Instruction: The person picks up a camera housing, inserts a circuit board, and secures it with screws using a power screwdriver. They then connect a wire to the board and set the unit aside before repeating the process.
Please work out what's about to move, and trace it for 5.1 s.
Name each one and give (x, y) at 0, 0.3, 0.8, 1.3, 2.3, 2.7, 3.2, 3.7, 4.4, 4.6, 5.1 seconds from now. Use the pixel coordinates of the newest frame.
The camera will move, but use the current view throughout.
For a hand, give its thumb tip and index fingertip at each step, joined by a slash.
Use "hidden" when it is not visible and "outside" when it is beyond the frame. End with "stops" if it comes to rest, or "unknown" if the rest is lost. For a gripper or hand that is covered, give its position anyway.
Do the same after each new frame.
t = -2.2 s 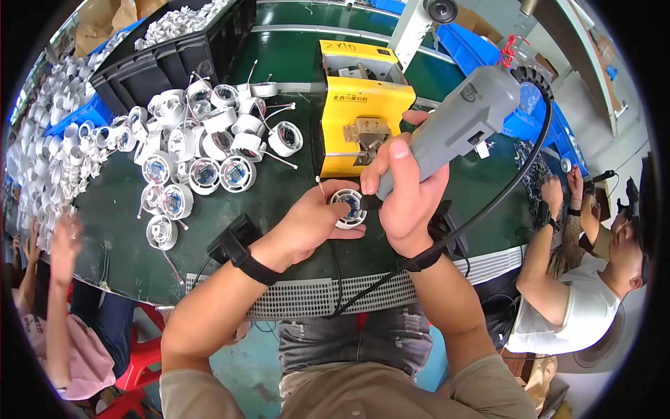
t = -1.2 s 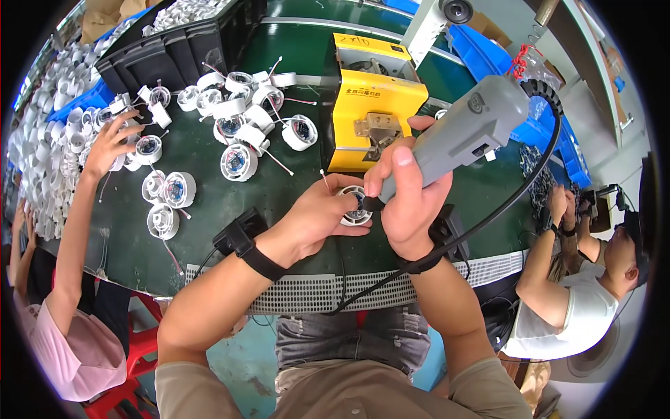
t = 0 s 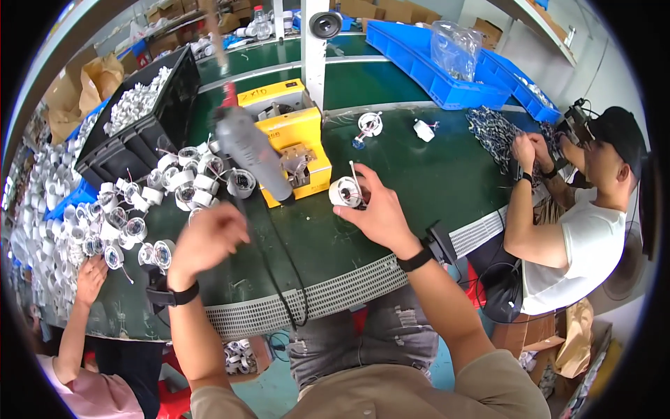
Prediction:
gray power screwdriver: (254, 152) (254, 152) (254, 152) (254, 152) (254, 152) (254, 152) (254, 152) (254, 152) (203, 144) (262, 99) (262, 114)
round white camera housing: (345, 193) (326, 251) (328, 253) (322, 247) (313, 234) (334, 236) (328, 243) (333, 239) (299, 234) (291, 232) (274, 229)
left hand: (246, 231)/(243, 224) (331, 265)/(339, 232) (338, 272)/(332, 233) (307, 218)/(337, 229) (287, 220)/(307, 211) (318, 229)/(336, 207) (317, 236)/(334, 215) (324, 244)/(325, 201) (284, 229)/(287, 215) (276, 224)/(281, 211) (267, 220)/(271, 209)
right hand: (340, 212)/(359, 166) (324, 267)/(322, 224) (353, 243)/(340, 243) (343, 257)/(350, 258) (336, 250)/(338, 238) (355, 246)/(348, 231) (338, 250)/(337, 236) (336, 244)/(340, 219) (213, 174)/(230, 117) (261, 130)/(303, 86) (270, 139)/(293, 109)

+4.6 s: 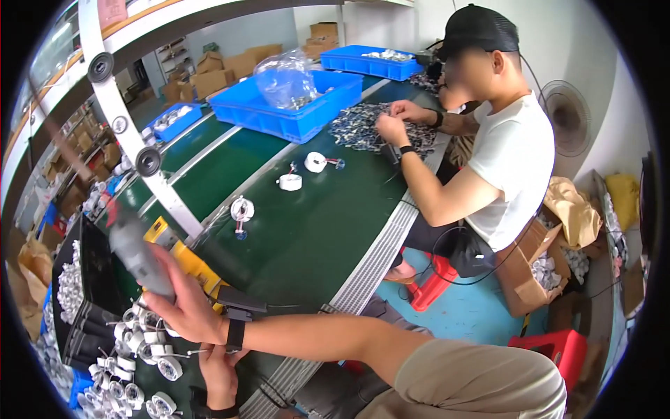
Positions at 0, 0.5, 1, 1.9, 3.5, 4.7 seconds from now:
gray power screwdriver: (141, 260) (154, 263) (137, 286) (145, 282) (151, 241) (164, 291)
right hand: (146, 295)/(153, 241) (161, 291)/(164, 255) (152, 310)/(147, 276) (154, 315)/(156, 280) (160, 244)/(161, 236) (184, 275)/(180, 273)

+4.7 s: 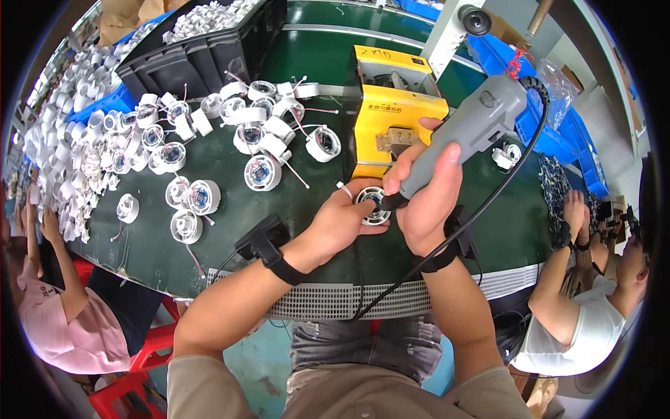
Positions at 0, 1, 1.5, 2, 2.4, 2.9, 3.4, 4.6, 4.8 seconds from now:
gray power screwdriver: (461, 136) (455, 145) (359, 106) stops
round white camera housing: (373, 205) (374, 204) hidden hidden hidden (270, 150) stops
round white camera housing: (475, 135) (475, 135) (475, 135) (475, 135) (450, 146) (445, 250) (403, 221) (411, 200) (403, 200)
left hand: (375, 203)/(384, 188) (376, 199)/(386, 187) (305, 181)/(300, 172) (251, 160)/(250, 129) (279, 168)/(271, 167) (387, 233)/(393, 214) (372, 224)/(385, 184) (366, 195)/(385, 177) (364, 184)/(382, 172)
right hand: (462, 141)/(421, 122) (438, 175)/(407, 137) (456, 138)/(448, 120) (464, 138)/(479, 127) (426, 162)/(435, 134) (429, 238)/(418, 210) (415, 209)/(397, 192) (404, 205)/(408, 194) (413, 207)/(418, 195)

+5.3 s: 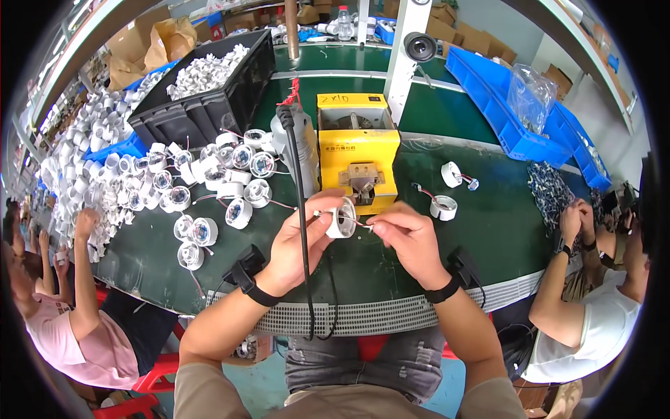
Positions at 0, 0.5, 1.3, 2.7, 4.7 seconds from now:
gray power screwdriver: (296, 152) (296, 152) (291, 156) (401, 161) (411, 123)
round white camera housing: (340, 217) (353, 233) hidden (338, 233) hidden
left hand: (328, 219)/(342, 200) (347, 237)/(362, 199) (345, 233)/(352, 209) (346, 224)/(357, 218) unknown
right hand: (376, 230)/(375, 215) (362, 242)/(367, 231) (285, 189)/(309, 144) (383, 167)/(388, 146) (396, 121)/(390, 118)

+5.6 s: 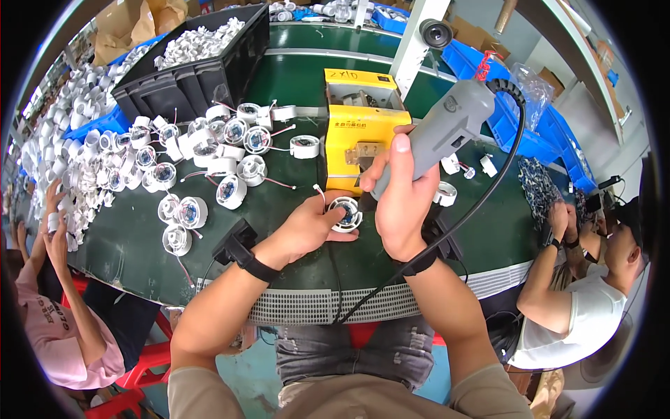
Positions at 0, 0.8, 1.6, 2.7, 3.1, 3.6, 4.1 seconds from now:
gray power screwdriver: (434, 136) (421, 150) (322, 122) stops
round white camera housing: (344, 214) (346, 214) (274, 199) hidden hidden hidden hidden
round white camera housing: (445, 194) (445, 194) (445, 194) (432, 197) (427, 199) (351, 209) (371, 220)
left hand: (345, 208)/(355, 202) (345, 205)/(357, 200) (276, 197)/(287, 182) (297, 167)/(282, 135) (322, 209)/(327, 190) (325, 218)/(322, 172) (322, 216)/(337, 187)
right hand: (404, 134)/(396, 131) (400, 147)/(388, 140) (378, 206)/(371, 174) (425, 161)/(437, 143) (407, 201)/(417, 193) (359, 206)/(347, 190) (387, 196)/(375, 196)

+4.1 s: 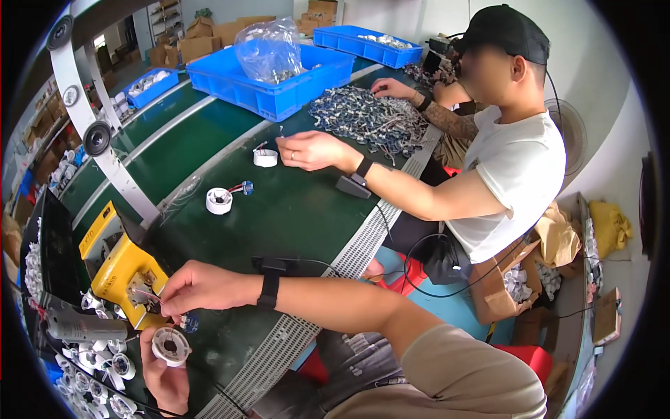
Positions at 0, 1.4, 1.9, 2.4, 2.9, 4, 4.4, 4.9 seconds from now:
gray power screwdriver: (86, 327) (86, 327) (86, 327) (86, 327) (86, 327) (103, 240) (99, 236) (109, 258)
left hand: (155, 363)/(152, 327) (165, 337)/(167, 316) (139, 342)/(143, 321) (167, 348)/(164, 313) (183, 363)/(153, 307) (182, 325)/(183, 311) stops
right hand: (168, 314)/(168, 316) (183, 324)/(183, 318) (182, 331)/(171, 320) (185, 331)/(180, 325) (186, 335)/(172, 314) (104, 243)/(105, 203) (103, 244)/(103, 217) (114, 265)/(110, 236)

